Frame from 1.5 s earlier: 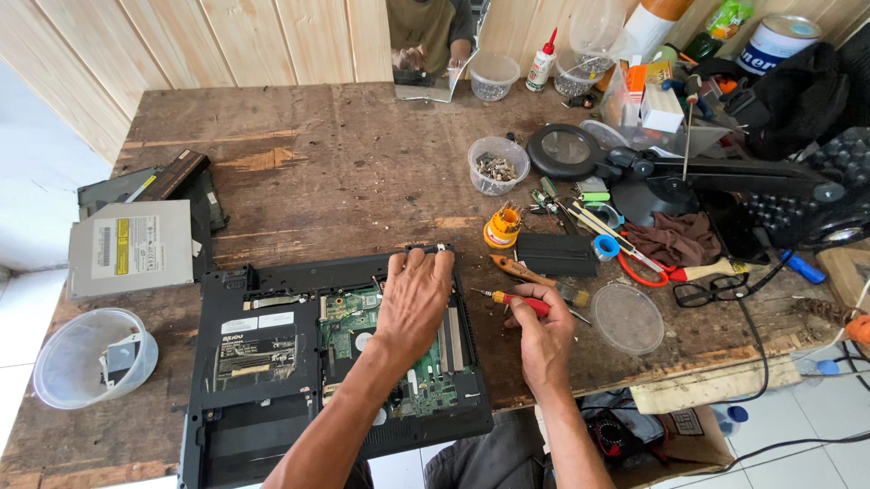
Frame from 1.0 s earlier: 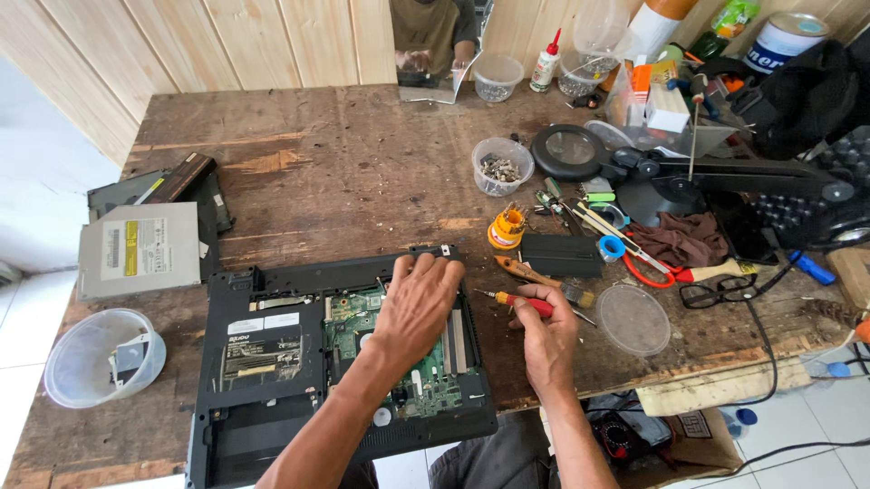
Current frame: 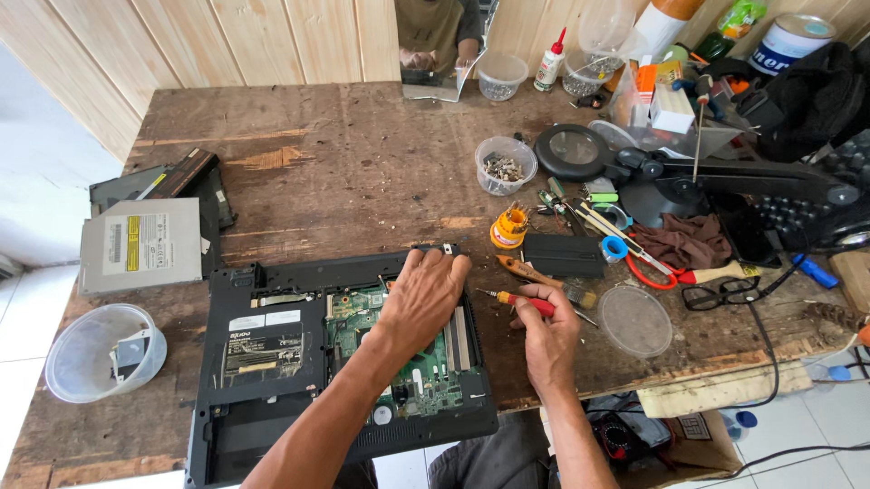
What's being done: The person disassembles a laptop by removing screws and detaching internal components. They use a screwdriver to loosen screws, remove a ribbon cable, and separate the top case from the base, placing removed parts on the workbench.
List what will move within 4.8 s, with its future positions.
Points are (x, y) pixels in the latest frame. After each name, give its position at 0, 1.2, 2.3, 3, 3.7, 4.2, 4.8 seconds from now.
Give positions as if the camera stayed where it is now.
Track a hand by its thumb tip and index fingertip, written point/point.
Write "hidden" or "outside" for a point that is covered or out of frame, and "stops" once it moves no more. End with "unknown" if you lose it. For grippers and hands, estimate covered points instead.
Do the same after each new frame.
red and yellow screwdriver: (522, 302) (521, 301) (522, 302) (523, 303) (452, 279) (423, 273) hidden
left hand: (446, 285)/(456, 276) (435, 294)/(456, 265) (387, 299)/(404, 266) (388, 288)/(396, 262) (380, 304)/(379, 280) (384, 298)/(390, 287) (380, 298)/(381, 291)
right hand: (518, 301)/(520, 289) (519, 301)/(522, 290) (517, 301)/(521, 289) (518, 302)/(523, 290) (448, 276)/(452, 265) (414, 268)/(413, 270) (365, 258)/(379, 268)

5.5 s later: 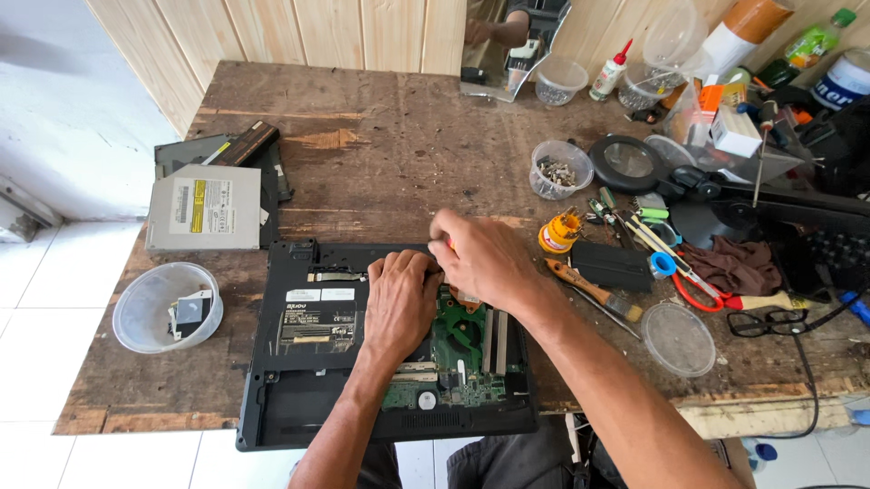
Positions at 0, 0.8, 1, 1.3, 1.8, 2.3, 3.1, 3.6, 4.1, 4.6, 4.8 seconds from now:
red and yellow screwdriver: hidden (435, 260) (441, 254) (446, 249) (442, 253) (469, 251) (513, 248) (562, 319) stops
copper heatsink with heat pipe and fins: (476, 304) (476, 304) (476, 304) (476, 304) (476, 304) (476, 304) (480, 302) (487, 302) (472, 293) (94, 279) (77, 277)
left hand: (437, 282)/(434, 278) (435, 284)/(432, 279) (429, 281)/(429, 280) (432, 285)/(432, 278) (428, 287)/(424, 282) (431, 285)/(434, 277) (442, 282)/(439, 281) (448, 278)/(449, 278) (428, 275)/(427, 270) (33, 312)/(17, 323) (9, 308)/(5, 319)
right hand: (436, 241)/(438, 243) (433, 245)/(440, 249) (419, 259)/(431, 241) (442, 245)/(438, 235) (423, 249)/(433, 240) (432, 232)/(444, 243) (509, 249)/(507, 234) (561, 321)/(564, 314) stops

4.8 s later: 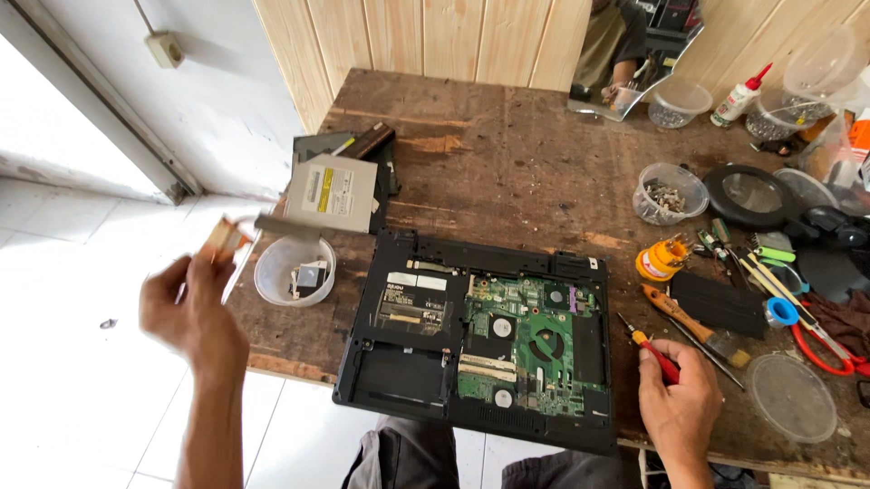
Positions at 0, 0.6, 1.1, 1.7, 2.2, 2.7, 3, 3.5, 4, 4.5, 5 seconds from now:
red and yellow screwdriver: (652, 350) (651, 350) (650, 350) (650, 349) (651, 350) (648, 350) (645, 351) (632, 345) (632, 345) (632, 345) (641, 346)
copper heatsink with heat pipe and fins: (250, 234) (328, 198) (328, 202) (327, 202) (331, 201) stops
left hand: (200, 251)/(193, 259) (296, 202)/(287, 211) (283, 224)/(290, 212) (287, 221)/(285, 226) (301, 217)/(287, 207) (483, 301)/(488, 263) (503, 317)/(497, 276) (477, 308)/(453, 261) (476, 306)/(454, 260) (476, 307)/(453, 262) (402, 293)/(374, 257)
right hand: (649, 355)/(655, 347) (649, 353)/(654, 347) (648, 354)/(654, 346) (647, 354)/(652, 347) (648, 353)/(653, 348) (642, 356)/(652, 346) (636, 354)/(648, 344) (589, 358)/(611, 354) (596, 362)/(610, 354) (598, 362)/(610, 340) (612, 354)/(619, 334)

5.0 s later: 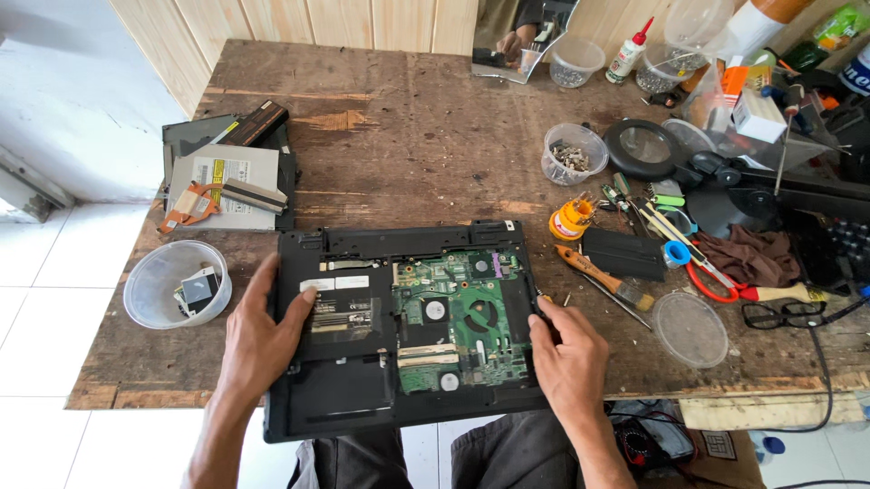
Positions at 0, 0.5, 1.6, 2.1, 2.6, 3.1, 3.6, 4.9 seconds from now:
left hand: (310, 291)/(274, 255) (318, 286)/(288, 252) (306, 304)/(291, 269) (297, 307)/(288, 271) (304, 311)/(286, 269) (314, 343)/(284, 296) (412, 435)/(396, 381) (380, 438)/(344, 386)
right hand: (534, 318)/(539, 297) (572, 323)/(580, 301) (575, 322)/(582, 306) (573, 323)/(583, 307) (575, 322)/(583, 308) (581, 335)/(602, 304) (496, 418)/(500, 368) (569, 383)/(577, 357)

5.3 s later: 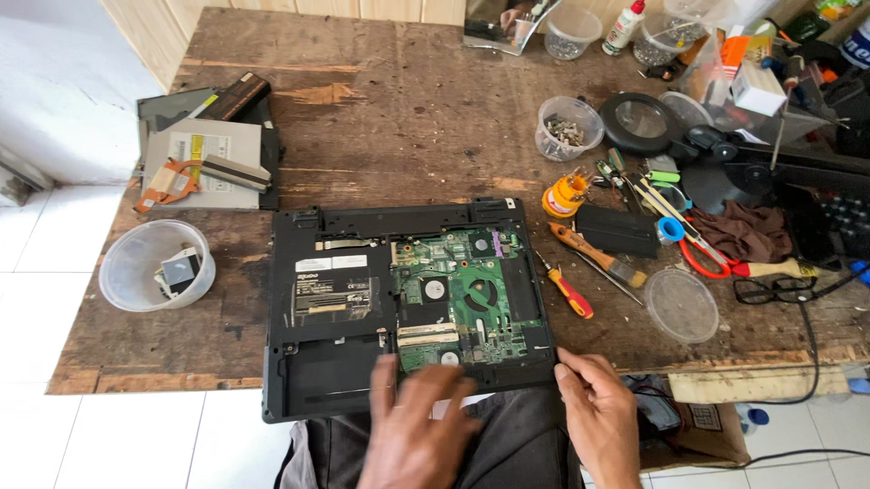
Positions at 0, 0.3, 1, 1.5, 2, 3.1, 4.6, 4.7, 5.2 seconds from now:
red and yellow screwdriver: (565, 287) (565, 287) (565, 287) (565, 287) (590, 280) (580, 322) (556, 310) (557, 307) (569, 310)
left hand: (476, 424)/(468, 387) (524, 395)/(515, 356) (539, 396)/(530, 322) (553, 392)/(545, 309) (555, 377)/(541, 303) (548, 366)/(525, 293) (519, 373)/(519, 346) (507, 348)/(521, 316) (510, 324)/(535, 288)
right hand: (560, 369)/(555, 351) (561, 375)/(556, 353) (574, 353)/(573, 328) (575, 319)/(591, 290) (595, 306)/(611, 291) (574, 330)/(585, 303) (549, 313)/(551, 297) (554, 314)/(552, 294) (534, 305)/(551, 309)

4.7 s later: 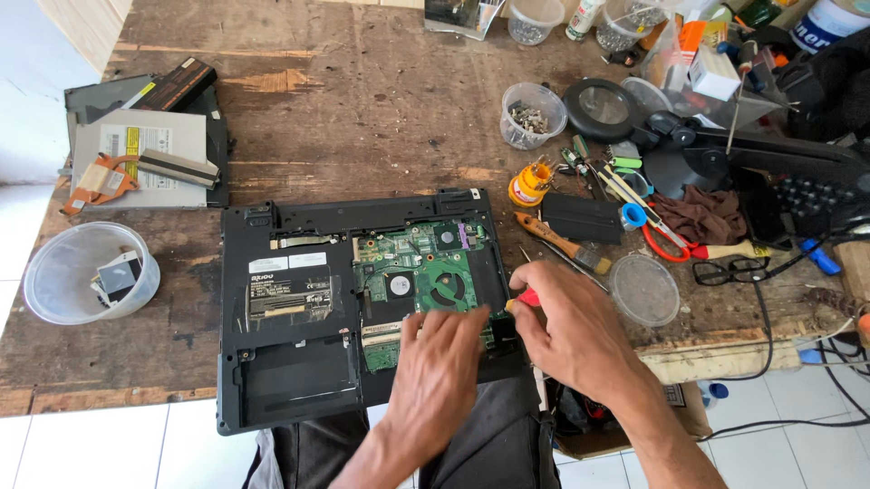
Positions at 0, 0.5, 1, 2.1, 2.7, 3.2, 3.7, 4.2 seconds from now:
red and yellow screwdriver: (522, 300) (534, 303) (531, 302) (541, 302) (544, 296) (549, 298) (562, 290) (559, 291)
left hand: (474, 343)/(487, 311) (478, 318)/(502, 281) (479, 319)/(506, 276) (474, 321)/(501, 274) (491, 319)/(494, 266) (483, 302)/(487, 263) (391, 280)/(386, 252) (94, 281)/(83, 284)
right hand: (519, 308)/(517, 288) (498, 299)/(516, 302) (513, 306)/(515, 292) (518, 300)/(523, 278) (540, 296)/(542, 271) (555, 286)/(549, 281) (563, 287)/(567, 284) (559, 287)/(562, 282)

